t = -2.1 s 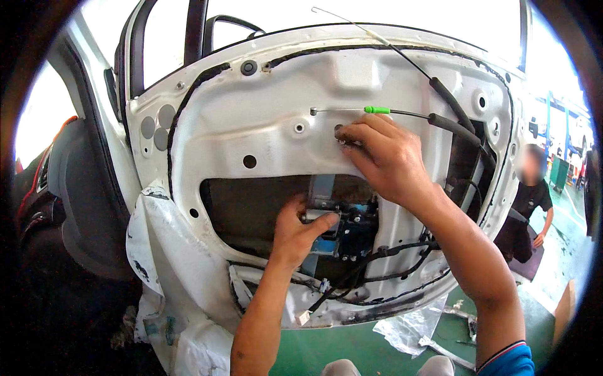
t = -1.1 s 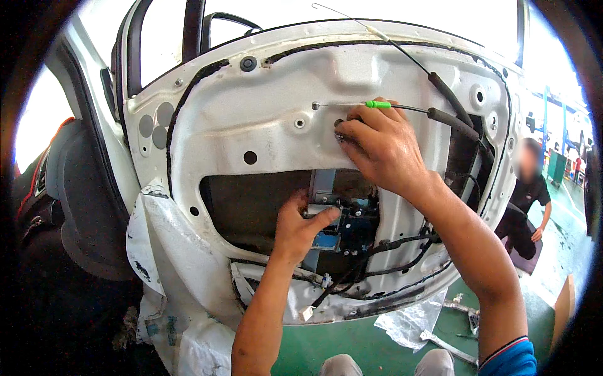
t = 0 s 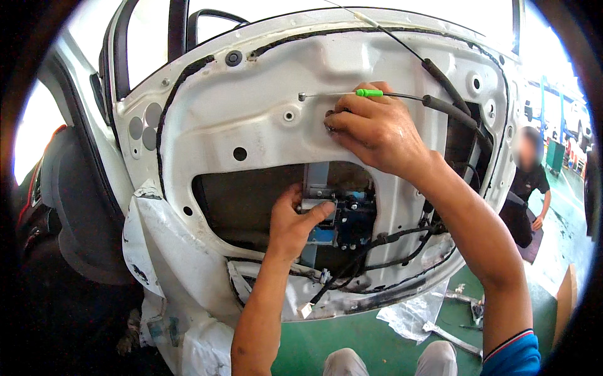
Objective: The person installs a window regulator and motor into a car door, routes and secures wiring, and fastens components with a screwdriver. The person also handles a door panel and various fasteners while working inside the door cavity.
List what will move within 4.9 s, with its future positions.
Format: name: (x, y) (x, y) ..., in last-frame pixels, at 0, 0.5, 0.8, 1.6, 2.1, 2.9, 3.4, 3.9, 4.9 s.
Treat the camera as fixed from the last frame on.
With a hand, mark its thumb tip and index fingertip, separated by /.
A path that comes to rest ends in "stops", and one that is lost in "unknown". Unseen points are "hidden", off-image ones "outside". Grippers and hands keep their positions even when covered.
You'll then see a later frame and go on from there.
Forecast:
window regulator with black motor: (334, 214) (334, 214) (333, 212) hidden hidden (324, 221) (329, 217) stops
small silver bolt: hidden hidden hidden hidden hidden hidden hidden (363, 373) (396, 344)
left hand: (331, 204)/(319, 185) (330, 205)/(318, 186) (329, 205)/(316, 186) (265, 201)/(267, 192) (242, 195)/(246, 190) (292, 200)/(288, 191) (335, 373)/(310, 356) outside (362, 343)/(356, 336)

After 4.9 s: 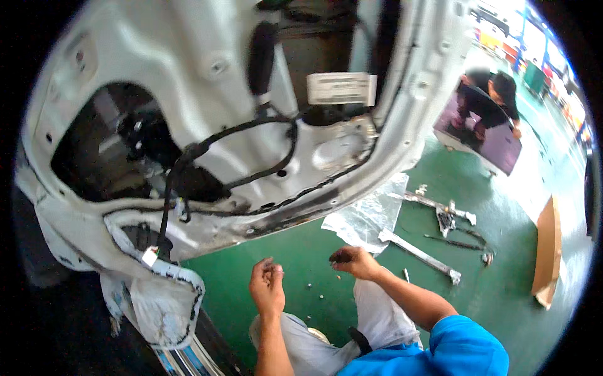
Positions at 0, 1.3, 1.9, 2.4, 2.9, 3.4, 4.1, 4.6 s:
small silver bolt: (333, 262) (261, 249) (240, 239) (243, 260) (266, 268) (265, 274) (273, 275) (272, 272)
left hand: (277, 267)/(270, 259) (148, 174)/(146, 157) (143, 173)/(144, 154) unknown
right hand: (336, 268)/(333, 260) (264, 256)/(262, 244) (242, 246)/(242, 233) (245, 268)/(248, 257) (268, 274)/(270, 266) (268, 280)/(269, 272) (275, 280)/(274, 270) (273, 277)/(273, 268)

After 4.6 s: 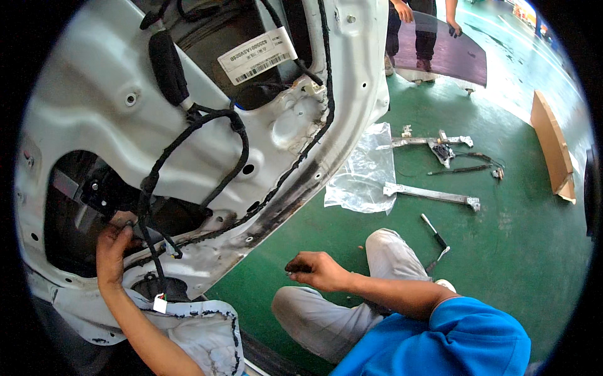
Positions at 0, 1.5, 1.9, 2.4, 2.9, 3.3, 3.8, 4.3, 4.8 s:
window regulator with black motor: (102, 193) (131, 174) (121, 168) (116, 169) (117, 168) (116, 170) stops
small silver bolt: (289, 274) hidden hidden (206, 239) (210, 237) (204, 242) stops
left hand: (127, 228)/(128, 218) (139, 217)/(143, 213) (140, 217)/(142, 213) (143, 215)/(146, 214) (146, 208)/(147, 205) (144, 209)/(146, 206) stops
right hand: (293, 277)/(289, 268) (206, 251)/(201, 247) (209, 250)/(205, 243) (214, 247)/(208, 239) (216, 244)/(213, 236) (210, 247)/(206, 240) stops

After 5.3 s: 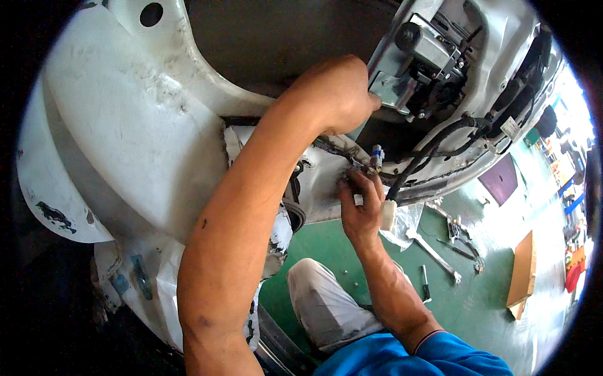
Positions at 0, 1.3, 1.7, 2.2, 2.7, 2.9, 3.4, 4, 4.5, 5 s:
window regulator with black motor: (429, 64) (389, 73) (386, 70) (376, 67) (314, 48) (268, 41) (453, 65) stops
blue-grey metal guide rail: hidden hidden hidden hidden (512, 100) (512, 100) (512, 100) (504, 92) (491, 84) (490, 80)
black wire with white barcode label: (510, 128) (510, 128) (510, 128) (510, 128) (510, 128) (510, 128) (510, 128) (512, 123) (518, 119) (511, 129)
left hand: (378, 102)/(347, 99) (355, 106)/(340, 99) (359, 107)/(345, 99) (348, 107)/(328, 102) (316, 102)/(302, 80) (283, 91)/(263, 67) (454, 126)/(449, 110) (482, 127)/(470, 114) (472, 120)/(464, 111) (470, 118)/(459, 108)
right hand: (340, 184)/(353, 173) (333, 188)/(344, 184) (331, 188)/(341, 180) (332, 188)/(341, 182) (356, 217)/(367, 212) (449, 197)/(453, 193) (495, 148)/(500, 135) (498, 153)/(500, 147) (507, 150)/(509, 144) (504, 172)/(506, 162)

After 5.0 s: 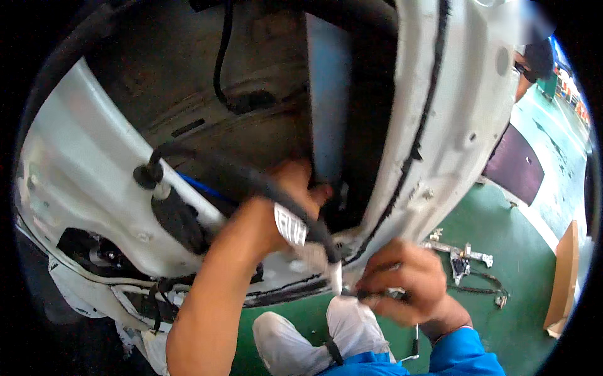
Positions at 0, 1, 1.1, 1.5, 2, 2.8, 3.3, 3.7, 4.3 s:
blue-grey metal guide rail: (328, 99) (334, 91) (339, 90) (345, 89) (363, 61) (366, 62) (351, 61) (342, 41) (320, 57)
black wire with white barcode label: (311, 244) (245, 313) (258, 310) (302, 251) stops
left hand: (321, 192)/(314, 176) (325, 193)/(312, 189) (326, 189)/(310, 188) (342, 170)/(329, 168) (352, 135)/(336, 126) (353, 126)/(339, 118) (345, 126)/(338, 126) (321, 140)/(328, 113) (298, 167)/(310, 135)
right hand: (364, 298)/(365, 285) (289, 348)/(282, 335) (312, 325)/(300, 309) (339, 234)/(337, 224) (336, 189)/(338, 176) (343, 192)/(346, 179) (355, 191)/(361, 180) (345, 150)/(343, 145) (294, 160)/(297, 155)

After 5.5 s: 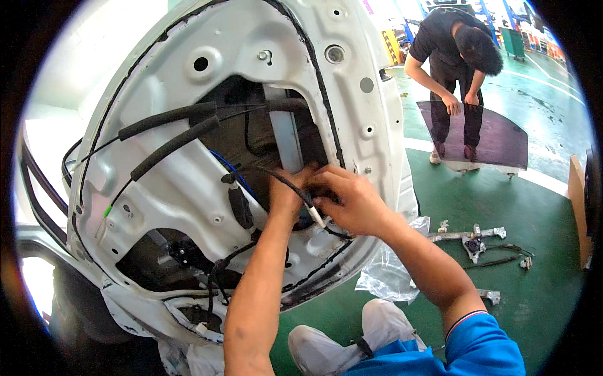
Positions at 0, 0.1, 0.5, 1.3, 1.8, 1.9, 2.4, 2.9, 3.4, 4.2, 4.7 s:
blue-grey metal guide rail: (286, 136) (290, 136) (294, 139) (280, 149) (285, 146) (286, 147) (289, 141) (290, 140) (279, 158) (294, 149) (305, 150)
black-handled socket wrench: hidden hidden hidden hidden hidden hidden hidden hidden (453, 327) (446, 272) (357, 247)
left hand: (314, 164)/(309, 169) (317, 166)/(315, 173) (319, 166)/(318, 171) (301, 135)/(297, 139) (305, 126)/(303, 129) (306, 125)/(303, 127) (307, 121)/(298, 121) (306, 119)/(294, 119) (285, 120)/(286, 120) (303, 120)/(300, 124) (314, 115)/(316, 120)
right hand: (322, 200)/(314, 185) (325, 200)/(317, 186) (330, 204)/(320, 187) (347, 204)/(340, 191) (338, 216)/(336, 210) (335, 217)/(335, 211) (327, 213)/(327, 214) (328, 214)/(330, 212) (453, 321)/(459, 317) (470, 283)/(464, 263) (387, 248)/(395, 230)

